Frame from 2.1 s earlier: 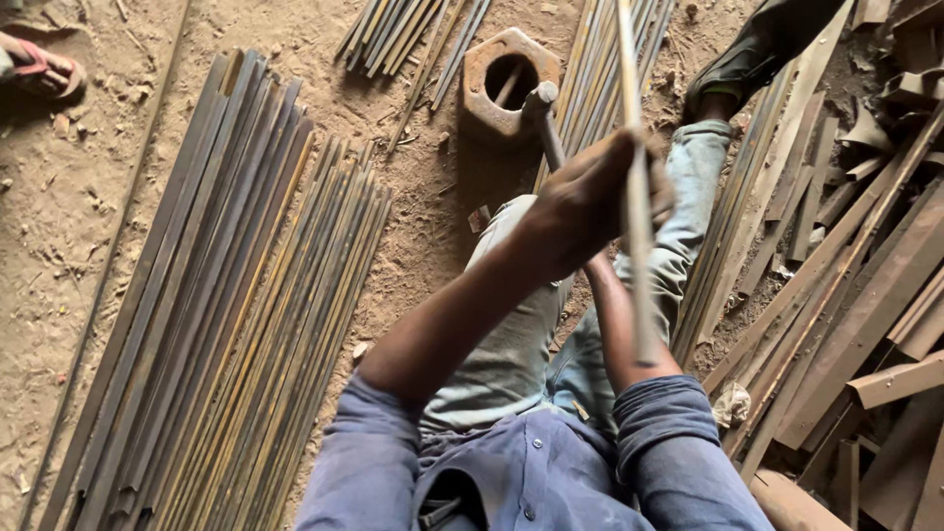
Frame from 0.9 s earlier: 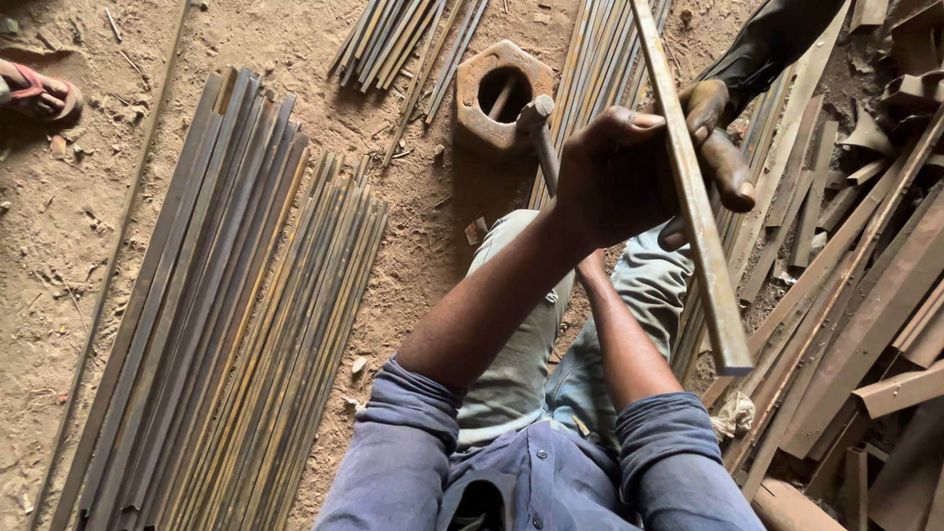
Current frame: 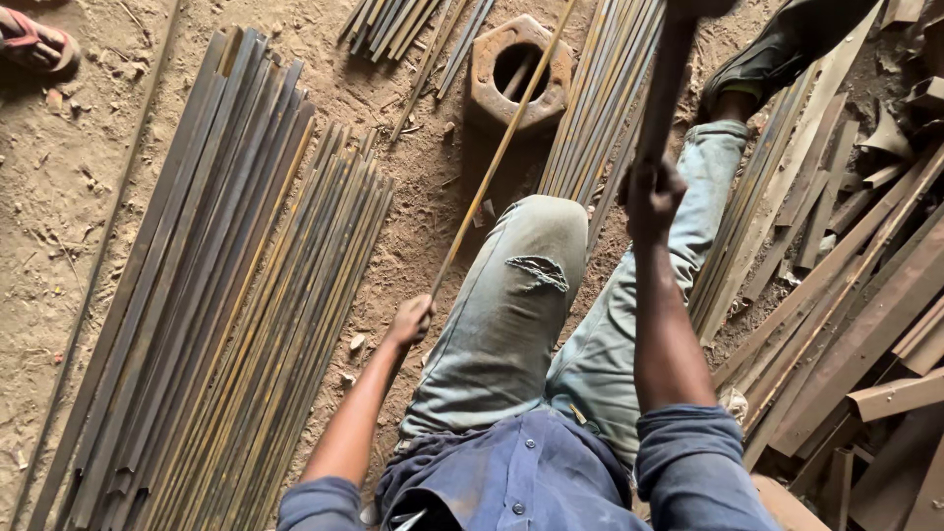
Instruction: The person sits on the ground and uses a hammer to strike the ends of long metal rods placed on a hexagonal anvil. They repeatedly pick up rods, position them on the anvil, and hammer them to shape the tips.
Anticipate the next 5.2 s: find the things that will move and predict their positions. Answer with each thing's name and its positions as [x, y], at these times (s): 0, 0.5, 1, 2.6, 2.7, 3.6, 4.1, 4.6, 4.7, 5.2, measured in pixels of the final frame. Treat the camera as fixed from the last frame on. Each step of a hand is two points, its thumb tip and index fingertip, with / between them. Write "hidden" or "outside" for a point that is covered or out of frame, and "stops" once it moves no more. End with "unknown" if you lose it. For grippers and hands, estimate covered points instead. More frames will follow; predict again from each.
long square metal rod: [503, 148] [503, 152] [535, 103] [630, 107] [573, 97] [531, 74] [530, 67] [540, 66] [543, 59] [606, 52]
hammer: [664, 89] [599, 105] [569, 140] [568, 141] [576, 146] [639, 101] [736, 85] [576, 130] [566, 155] [549, 120]
left hand: [428, 297]/[432, 313] [417, 319]/[420, 334] [531, 133]/[543, 126] [590, 231]/[610, 236] [508, 278]/[513, 260] [493, 157]/[490, 192] [507, 121]/[489, 152] [511, 127]/[489, 151] [507, 134]/[491, 151] [563, 160]/[573, 175]
right hand: [644, 166]/[627, 174] [588, 177]/[590, 192] [580, 197]/[582, 208] [586, 206]/[581, 232] [589, 203]/[581, 232] [610, 176]/[597, 187] [663, 165]/[629, 164] [586, 192]/[582, 217] [579, 205]/[576, 228] [563, 217]/[558, 228]

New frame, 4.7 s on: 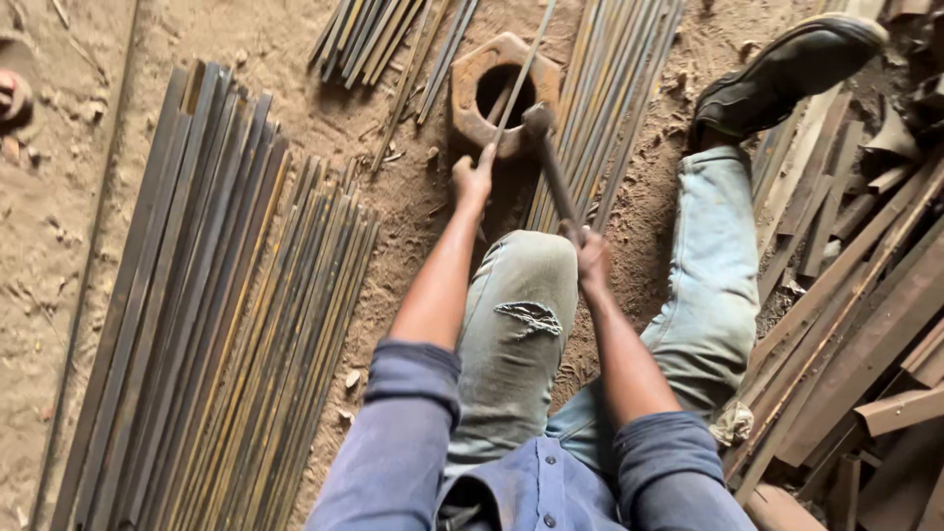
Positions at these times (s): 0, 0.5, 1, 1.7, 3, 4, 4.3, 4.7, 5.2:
long square metal rod: [527, 66] [591, 83] [854, 51] [576, 98] [517, 87] [826, 129] [824, 103] [808, 123] [503, 111]
hammer: [553, 170] [535, 132] [537, 162] [554, 179] [551, 167] [543, 162] [542, 161] [539, 157] [564, 150]
left hand: [492, 148]/[475, 164] [547, 199]/[559, 213] [818, 98]/[875, 126] [541, 178]/[545, 202] [475, 229]/[479, 241] [784, 159]/[861, 172] [793, 150]/[837, 189] [778, 142]/[850, 181] [464, 231]/[469, 251]
right hand: [568, 222]/[566, 244] [552, 235]/[548, 244] [553, 243]/[557, 233] [562, 231]/[551, 246] [559, 227]/[562, 239] [555, 240]/[566, 226] [556, 240]/[564, 227] [563, 239]/[563, 230] [577, 223]/[567, 242]

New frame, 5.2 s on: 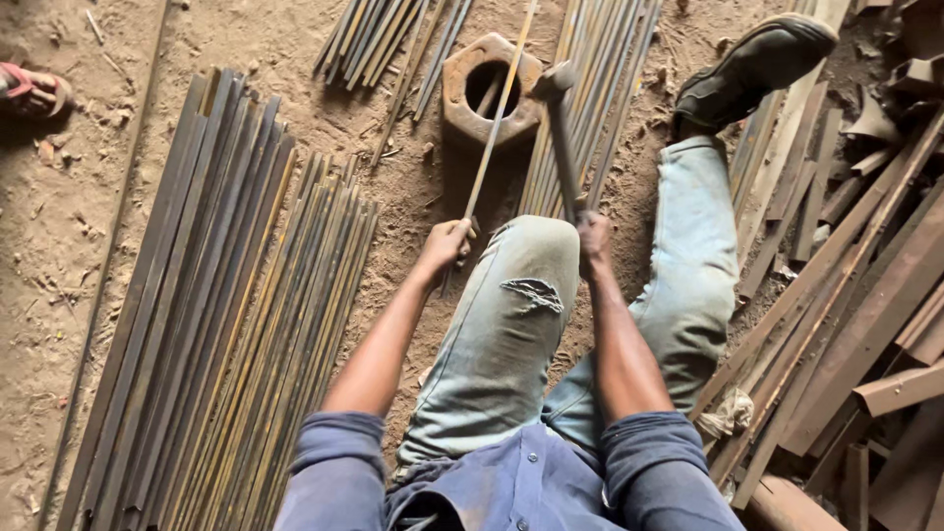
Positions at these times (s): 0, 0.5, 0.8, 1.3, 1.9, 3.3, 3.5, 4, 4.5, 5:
long square metal rod: [503, 103] [508, 98] [495, 113] [657, 148] [742, 145] [494, 153] [493, 150] [489, 179] [689, 199] [700, 205]
hammer: [562, 140] [552, 126] [553, 144] [538, 150] [547, 151] [640, 109] [550, 121] [543, 154] [540, 142] [537, 136]
left hand: [470, 217]/[476, 237] [469, 223]/[473, 239] [455, 240]/[459, 257] [623, 193]/[661, 176] [706, 130]/[753, 119] [451, 293]/[454, 293] [450, 289]/[454, 292] [474, 229]/[481, 248] [649, 98]/[701, 120] [652, 92]/[696, 121]
right hand: [578, 208]/[569, 229] [569, 185]/[569, 201] [563, 196]/[566, 219] [596, 186]/[615, 184] [614, 161]/[646, 172] [608, 177]/[587, 185] [567, 181]/[568, 201] [555, 210]/[555, 224] [561, 225]/[566, 211] [560, 219]/[571, 211]

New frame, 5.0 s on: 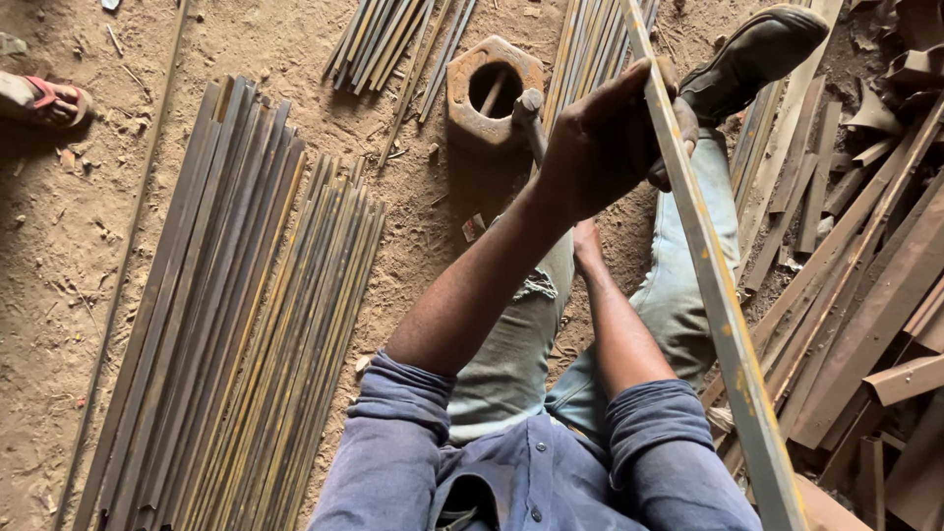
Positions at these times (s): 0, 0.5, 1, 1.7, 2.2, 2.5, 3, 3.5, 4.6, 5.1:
long square metal rod: [680, 177] [464, 176] [474, 152] [450, 200] [439, 209] [468, 162] [263, 245] [297, 0] [674, 176] [687, 174]
hammer: [534, 136] [544, 147] [575, 95] [575, 81] [534, 152] [527, 164] [536, 164] [536, 166] [513, 141] [513, 146]
left hand: [630, 71]/[671, 97] [467, 201]/[463, 217] [426, 275]/[421, 279] [365, 397]/[363, 398] [364, 401]/[352, 401] [426, 271]/[421, 271] [315, 86]/[320, 70] outside [631, 96]/[677, 100] [637, 76]/[669, 111]
right hand: [559, 215]/[569, 208] [565, 197]/[555, 224] [579, 165]/[566, 178] [572, 145]/[565, 165] [544, 208]/[551, 215] [546, 226]/[554, 230] [555, 214]/[556, 234] [555, 218]/[556, 236] [544, 220]/[550, 227] [544, 226]/[548, 227]

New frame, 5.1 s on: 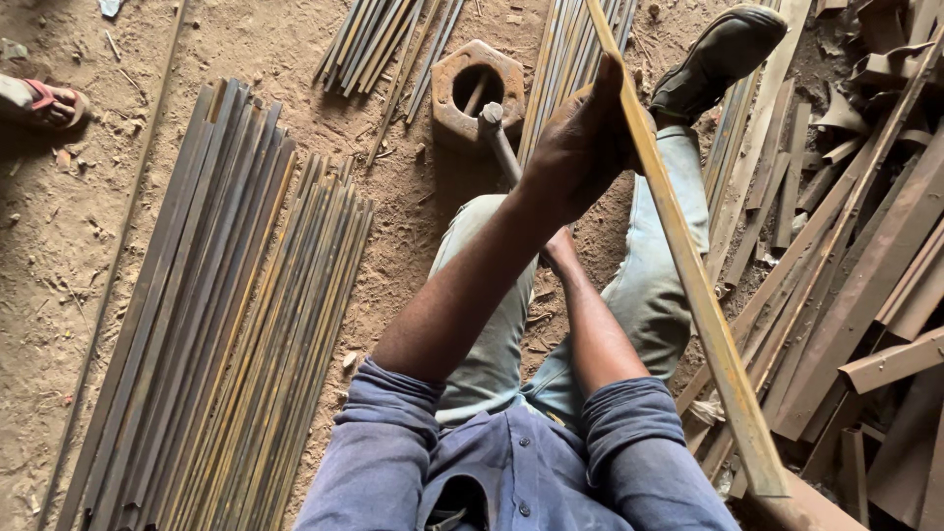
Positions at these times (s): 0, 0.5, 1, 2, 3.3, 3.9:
long square metal rod: [652, 165] [489, 180] [443, 218] [443, 193] [471, 113] [643, 65]
hammer: [501, 148] [539, 180] [559, 132] [541, 91] [534, 144] [531, 136]
left hand: [600, 72]/[634, 106] [482, 141]/[502, 170] [416, 299]/[411, 327] [371, 346]/[372, 354] [438, 222]/[443, 229] [628, 116]/[683, 86]
right hand: [533, 225]/[537, 227] [546, 222]/[533, 217] [566, 194]/[560, 220] [554, 147]/[547, 169] [550, 193]/[553, 215] [566, 191]/[548, 204]

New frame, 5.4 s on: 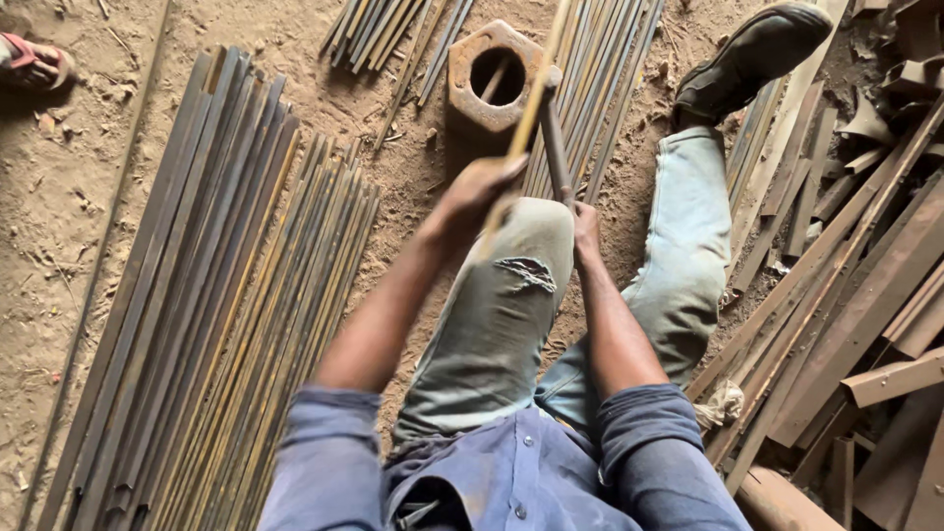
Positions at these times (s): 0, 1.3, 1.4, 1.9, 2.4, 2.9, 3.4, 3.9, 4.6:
long square metal rod: [540, 89] [474, 167] [472, 172] [478, 132] [636, 87] [748, 50] [797, 35] [774, 18] [481, 120]
hammer: [555, 140] [620, 71] [592, 72] [545, 130] [536, 125] [543, 136] [545, 135] [543, 139] [544, 126]
left hand: [517, 162]/[521, 180] [410, 329]/[413, 345] [405, 343]/[410, 355] [429, 268]/[432, 285] [611, 168]/[656, 93] [719, 90]/[799, 106] [759, 57]/[799, 142] [765, 57]/[816, 129] [444, 226]/[447, 250]
right hand: [565, 194]/[558, 216] [605, 132]/[585, 146] [588, 139]/[572, 155] [554, 193]/[552, 199] [578, 197]/[561, 194] [569, 200]/[558, 206] [562, 195]/[555, 210] [556, 195]/[548, 219] [558, 187]/[548, 204]

